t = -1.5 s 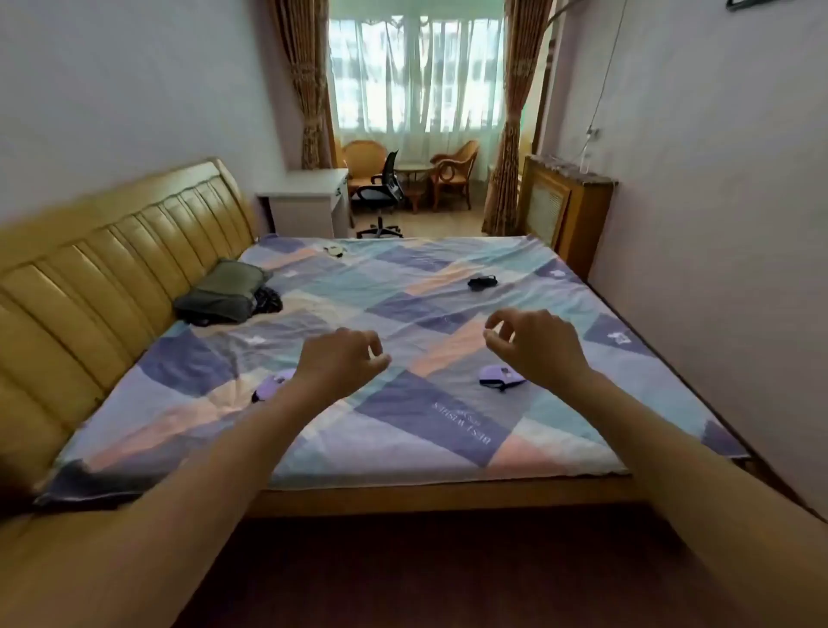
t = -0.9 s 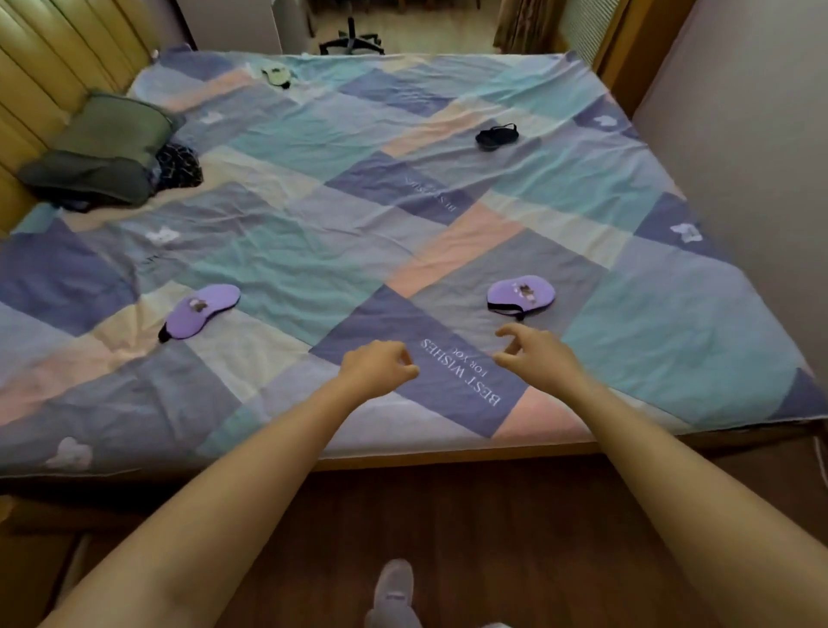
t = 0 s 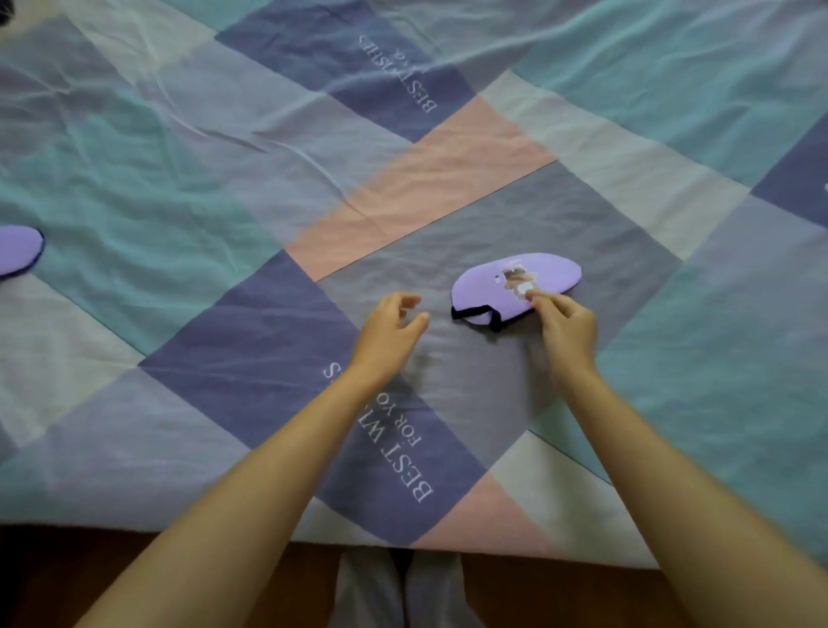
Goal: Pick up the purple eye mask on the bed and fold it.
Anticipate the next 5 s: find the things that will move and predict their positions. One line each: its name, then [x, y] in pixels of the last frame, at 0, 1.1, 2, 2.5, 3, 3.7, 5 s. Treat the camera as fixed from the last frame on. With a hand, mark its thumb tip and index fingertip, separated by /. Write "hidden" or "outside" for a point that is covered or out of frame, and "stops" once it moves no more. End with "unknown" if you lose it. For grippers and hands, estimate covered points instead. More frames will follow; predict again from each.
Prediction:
purple eye mask: [514, 285] [475, 321] [438, 290] [414, 303] [381, 284] [420, 321] [420, 333]
left hand: [427, 313]/[420, 299] [483, 316]/[479, 273] [438, 291]/[433, 291] [414, 305]/[405, 305] [379, 287]/[375, 288] [424, 327]/[416, 304] [415, 317]/[416, 295]
right hand: [532, 298]/[525, 294] [501, 312]/[483, 311] [485, 347]/[487, 341] [577, 278]/[548, 266] [494, 321]/[490, 369] [443, 347]/[471, 284] [413, 368]/[424, 315]

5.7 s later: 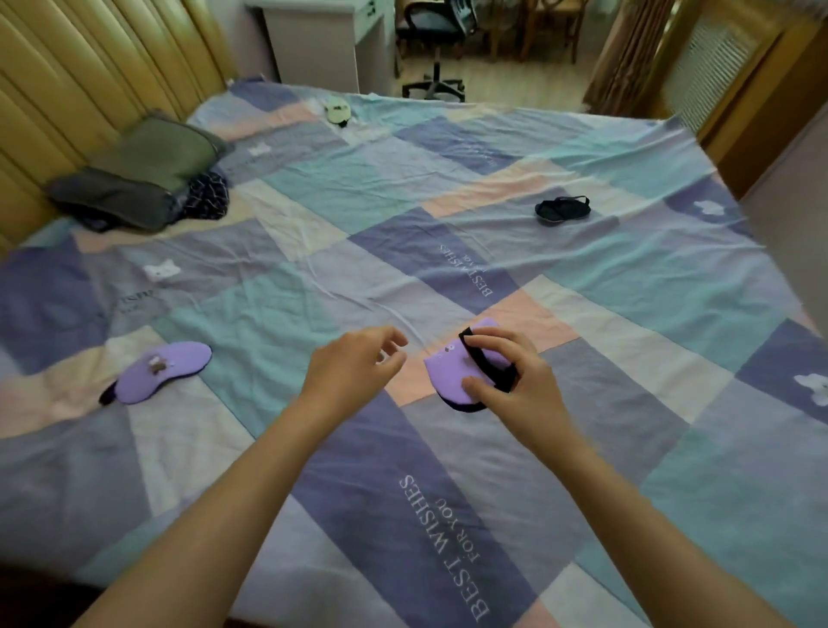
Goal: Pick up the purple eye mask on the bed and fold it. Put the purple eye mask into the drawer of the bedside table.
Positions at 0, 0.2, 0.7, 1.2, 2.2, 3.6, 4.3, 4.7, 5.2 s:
purple eye mask: [466, 369] [454, 325] hidden hidden outside outside outside outside outside
left hand: [403, 349]/[405, 340] [343, 295]/[343, 281] unknown
right hand: [469, 386]/[462, 342] [459, 350]/[445, 294] unknown

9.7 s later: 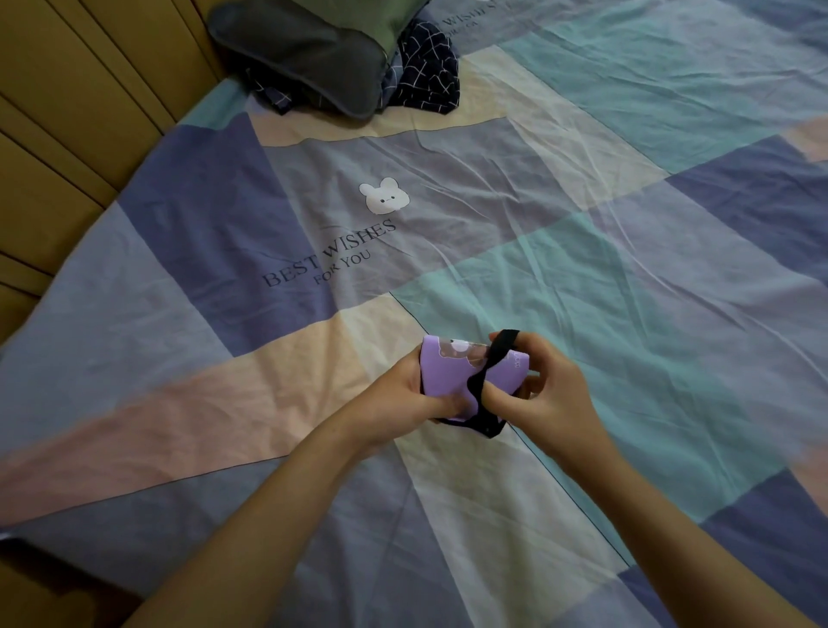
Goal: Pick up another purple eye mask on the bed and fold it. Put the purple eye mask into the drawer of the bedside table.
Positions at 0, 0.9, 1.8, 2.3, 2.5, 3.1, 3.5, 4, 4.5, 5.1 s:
purple eye mask: [471, 378] [433, 329] [417, 396] [222, 562] outside outside outside outside outside hidden
left hand: [472, 401]/[486, 354] [430, 306]/[429, 304] [383, 364]/[391, 356] outside outside outside outside outside unknown
right hand: [472, 388]/[488, 349] [444, 427]/[437, 380] [410, 413]/[398, 384] [213, 593]/[179, 572] outside outside outside outside outside unknown

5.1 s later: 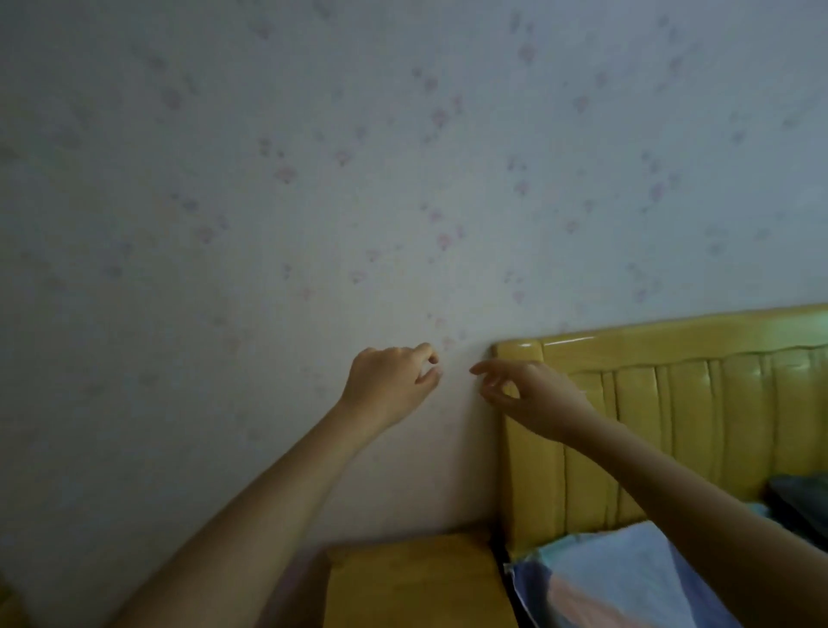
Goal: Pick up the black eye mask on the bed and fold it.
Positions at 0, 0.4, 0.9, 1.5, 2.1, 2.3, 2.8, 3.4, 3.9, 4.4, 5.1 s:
left hand: [442, 361]/[435, 353] [443, 340]/[438, 329] unknown
right hand: [481, 388]/[469, 370] [581, 401]/[572, 355] unknown

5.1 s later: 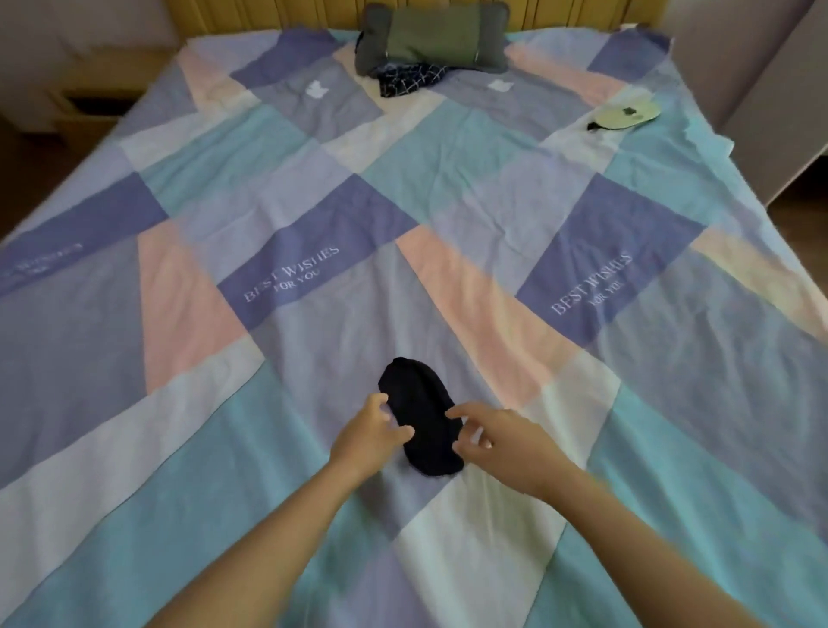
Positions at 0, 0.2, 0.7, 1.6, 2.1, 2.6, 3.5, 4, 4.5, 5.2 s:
black eye mask with pale lilac front: [422, 416] [420, 414] [425, 442] [356, 417] [366, 438] [335, 428] [391, 494] [370, 484] [365, 482] [362, 507]
left hand: [412, 429]/[389, 400] [412, 412]/[395, 400] [399, 434]/[419, 418] [343, 411]/[337, 419] [357, 439]/[337, 448] [333, 426]/[327, 423] [373, 501]/[373, 501] [352, 460]/[367, 469] [345, 449]/[337, 445] [346, 469]/[352, 480]
right hand: [455, 438]/[443, 408] [440, 436]/[448, 384] [445, 437]/[442, 420] [424, 437]/[436, 457] [430, 437]/[415, 415] [382, 508]/[379, 481] [348, 508]/[368, 452] [354, 496]/[355, 484] [358, 496]/[360, 489] [348, 525]/[389, 462]

